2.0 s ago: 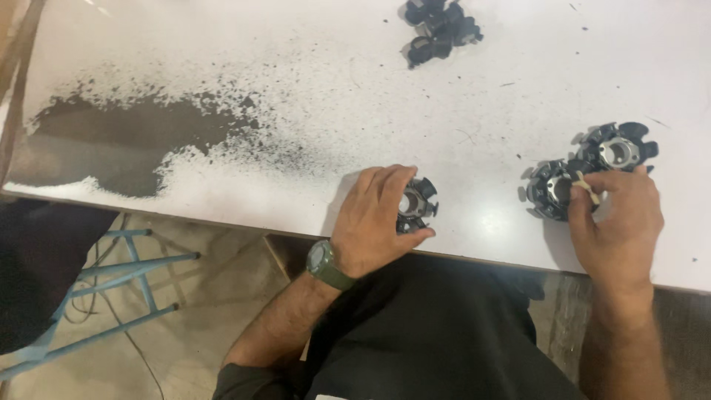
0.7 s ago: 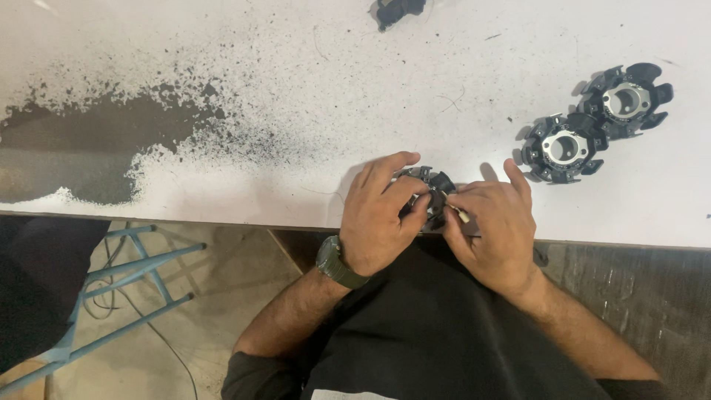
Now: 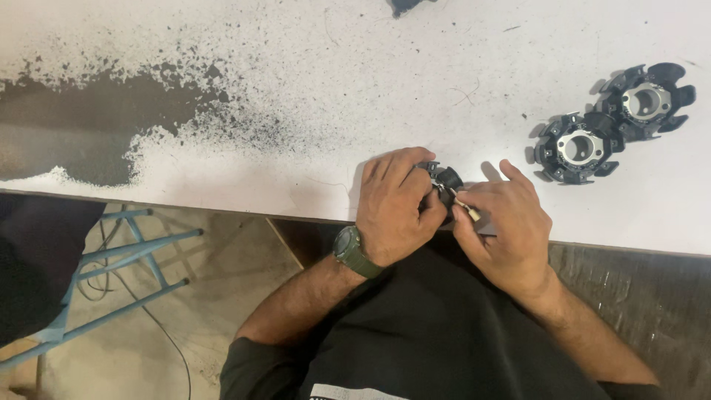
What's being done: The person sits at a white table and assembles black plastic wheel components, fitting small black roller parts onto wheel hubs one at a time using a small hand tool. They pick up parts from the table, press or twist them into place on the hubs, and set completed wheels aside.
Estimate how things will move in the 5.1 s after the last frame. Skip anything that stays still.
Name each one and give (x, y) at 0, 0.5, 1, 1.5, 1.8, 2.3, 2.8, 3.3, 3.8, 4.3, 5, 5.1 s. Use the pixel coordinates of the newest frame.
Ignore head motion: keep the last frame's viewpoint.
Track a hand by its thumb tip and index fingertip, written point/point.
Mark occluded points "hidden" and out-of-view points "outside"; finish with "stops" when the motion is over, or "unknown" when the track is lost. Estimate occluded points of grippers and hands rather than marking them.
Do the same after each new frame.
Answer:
small blade with cream taped handle: (467, 207) (456, 201) (471, 194) (468, 200) (459, 204) (451, 199) (464, 162) (478, 122) stops
black wheel hub with metal centre: (433, 194) (415, 199) (431, 201) (449, 209) (442, 206) (432, 203) (441, 221) (490, 217) outside outside hidden hidden
black wheel hub with metal centre: (578, 148) (578, 148) (578, 148) (578, 148) (578, 148) (578, 148) (578, 148) (625, 137) outside outside hidden hidden
black wheel hub with metal centre: (645, 102) (645, 102) (645, 102) (645, 102) (645, 102) (645, 102) (645, 102) (645, 102) (645, 102) (678, 101) hidden hidden
left hand: (430, 193)/(425, 189) (429, 190)/(426, 184) (425, 181)/(429, 164) (425, 184)/(427, 167) (420, 188)/(421, 173) (413, 193)/(416, 182) (410, 193)/(411, 183) (450, 227)/(436, 140) (651, 147)/outside (441, 177)/(439, 73) (356, 188)/(338, 132) (354, 188)/(335, 135)
right hand: (455, 207)/(463, 195) (454, 207)/(456, 196) (461, 191)/(469, 180) (456, 193)/(464, 185) (450, 200)/(453, 193) (446, 201)/(448, 195) (444, 197)/(440, 187) (511, 154)/(537, 123) (656, 211)/(707, 199) (590, 139)/(632, 96) outside outside

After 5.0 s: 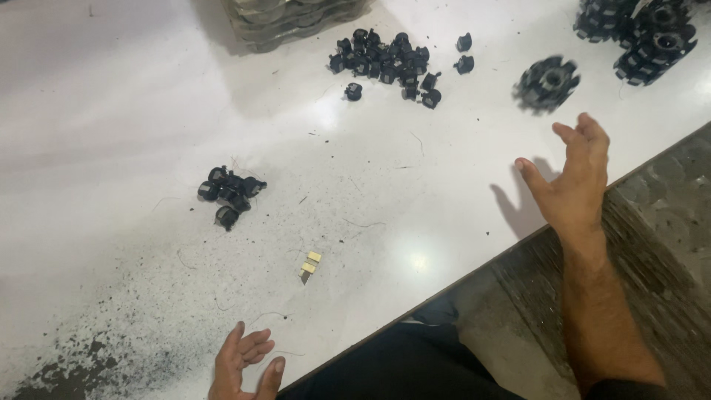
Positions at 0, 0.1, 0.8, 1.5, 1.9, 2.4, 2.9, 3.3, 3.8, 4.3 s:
small blade with cream taped handle: (310, 266) (310, 266) (303, 270) (296, 212) outside (339, 271) (339, 286) (349, 277) (322, 290) (352, 299)
small black roller part: outside outside outside outside outside (24, 266) (314, 315) (307, 319) (316, 319) (319, 320)
left hand: (275, 358)/(236, 322) (273, 359)/(235, 326) (270, 314)/(254, 292) outside (54, 345)/(22, 343) (45, 253)/(15, 258) (308, 331)/(308, 303) (300, 343)/(289, 298) (315, 333)/(315, 317) (327, 339)/(316, 330)
right hand: (513, 165)/(545, 130) (503, 181)/(526, 153) (341, 269)/(318, 253) (309, 211)/(305, 206) outside (349, 279)/(351, 268) (354, 296)/(353, 284) (363, 285)/(357, 275) (337, 331)/(328, 302) (352, 324)/(354, 314)

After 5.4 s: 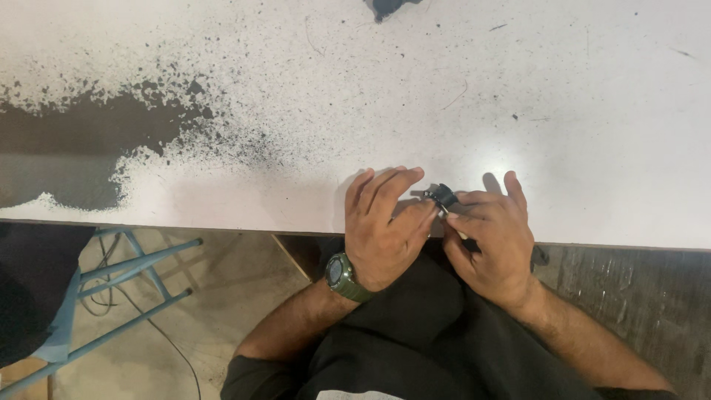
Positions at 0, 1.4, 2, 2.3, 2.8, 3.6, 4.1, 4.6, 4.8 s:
small blade with cream taped handle: (452, 216) (461, 172) (455, 187) (453, 186) (462, 184) (464, 238) (474, 177) (485, 112) (336, 258)
small black roller part: (441, 198) (441, 197) (439, 205) (439, 208) (438, 207) (449, 204) (460, 196) hidden hidden
left hand: (429, 212)/(427, 203) (421, 204)/(418, 191) (417, 210)/(414, 211) (418, 209)/(421, 203) (416, 211)/(414, 206) (430, 216)/(430, 207) (438, 212)/(437, 202) (294, 203)/(293, 197) (272, 198)/(269, 191)
right hand: (449, 226)/(453, 219) (438, 220)/(452, 187) (433, 225)/(447, 201) (435, 228)/(445, 200) (444, 227)/(451, 199) (454, 231)/(460, 224) (482, 206)/(485, 199) (495, 128)/(504, 106) (349, 255)/(328, 242)

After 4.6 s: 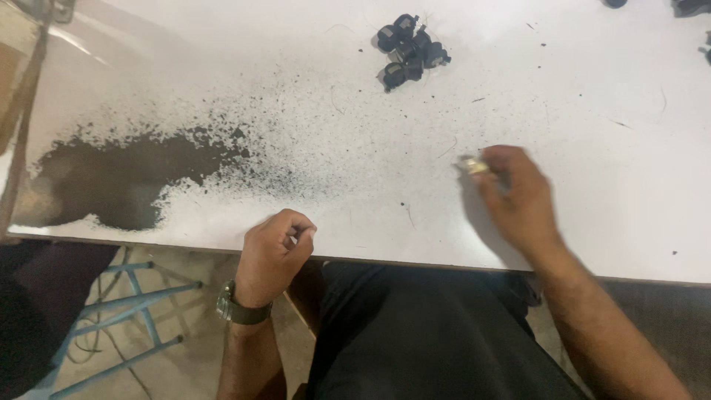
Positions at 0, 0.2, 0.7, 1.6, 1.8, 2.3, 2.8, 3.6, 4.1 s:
small blade with cream taped handle: (472, 164) (345, 283) (398, 196) (506, 209) (502, 211) (499, 216) (504, 215) (475, 232) (466, 246)
black wheel hub with metal centre: hidden hidden hidden (128, 163) (224, 129) (387, 170) (450, 217) (454, 217) (446, 226)
left hand: (310, 233)/(310, 228) (292, 227)/(291, 222) (336, 219)/(335, 209) (315, 219)/(305, 204) (266, 163)/(213, 118) (377, 199)/(355, 104) (441, 254)/(441, 192) (445, 227)/(443, 208) (436, 232)/(436, 221)
right hand: (481, 177)/(487, 160) (356, 281)/(339, 268) (411, 197)/(407, 183) (512, 217)/(515, 217) (508, 221)/(508, 215) (506, 226)/(504, 221) (496, 226)/(505, 216) (466, 235)/(480, 222) (457, 242)/(468, 230)

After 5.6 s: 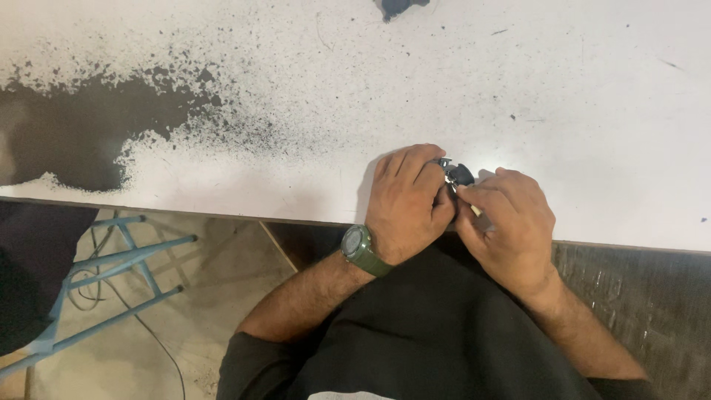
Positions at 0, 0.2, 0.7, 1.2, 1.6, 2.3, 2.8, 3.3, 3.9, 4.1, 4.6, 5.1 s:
small blade with cream taped handle: (470, 206) (477, 206) (479, 197) (470, 216) (468, 215) (466, 211) (469, 209) (564, 160) (540, 169) (539, 175) (467, 189) (468, 189)
black wheel hub with metal centre: (447, 189) (443, 191) (442, 192) (446, 201) (445, 200) (445, 202) (447, 199) (528, 156) (617, 111) stops
black wheel hub with metal centre: hidden hidden hidden hidden (187, 70) (187, 70) (187, 70) (187, 70) (306, 125) (383, 160) (428, 189) (427, 193)
left hand: (442, 188)/(439, 176) (436, 188)/(433, 171) (427, 189)/(432, 177) (427, 190)/(431, 177) (427, 190)/(427, 181) (424, 202)/(424, 191) (431, 205)/(430, 197) (317, 144)/(293, 118) (332, 163)/(279, 64) (402, 195)/(376, 106) (441, 200)/(421, 177) (415, 194)/(413, 177)
right hand: (461, 201)/(465, 192) (468, 201)/(476, 189) (467, 193)/(476, 182) (456, 208)/(466, 201) (453, 205)/(462, 199) (454, 205)/(461, 199) (456, 200)/(462, 195) (552, 162)/(567, 155) (540, 179)/(555, 169) (536, 183)/(552, 170) (459, 191)/(469, 176) (457, 191)/(466, 178)

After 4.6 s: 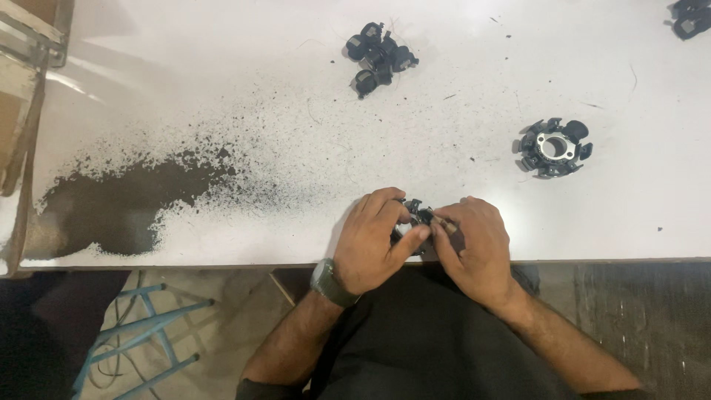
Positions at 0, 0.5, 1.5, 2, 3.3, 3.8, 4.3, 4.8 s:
small blade with cream taped handle: (443, 223) (445, 224) (442, 244) (449, 243) (447, 230) (446, 243) stops
black wheel hub with metal centre: (410, 227) (408, 230) (418, 232) (424, 228) (417, 237) (424, 239) stops
left hand: (423, 235)/(403, 217) (399, 232)/(394, 217) (417, 242)/(414, 233) (417, 231)/(414, 224) (410, 238)/(414, 225) (410, 230)/(408, 220) (412, 233)/(410, 223) (409, 236)/(407, 228)
right hand: (438, 226)/(443, 212) (436, 226)/(441, 214) (435, 242)/(437, 231) (439, 242)/(443, 232) (439, 231)/(441, 221) (435, 240)/(436, 231) stops

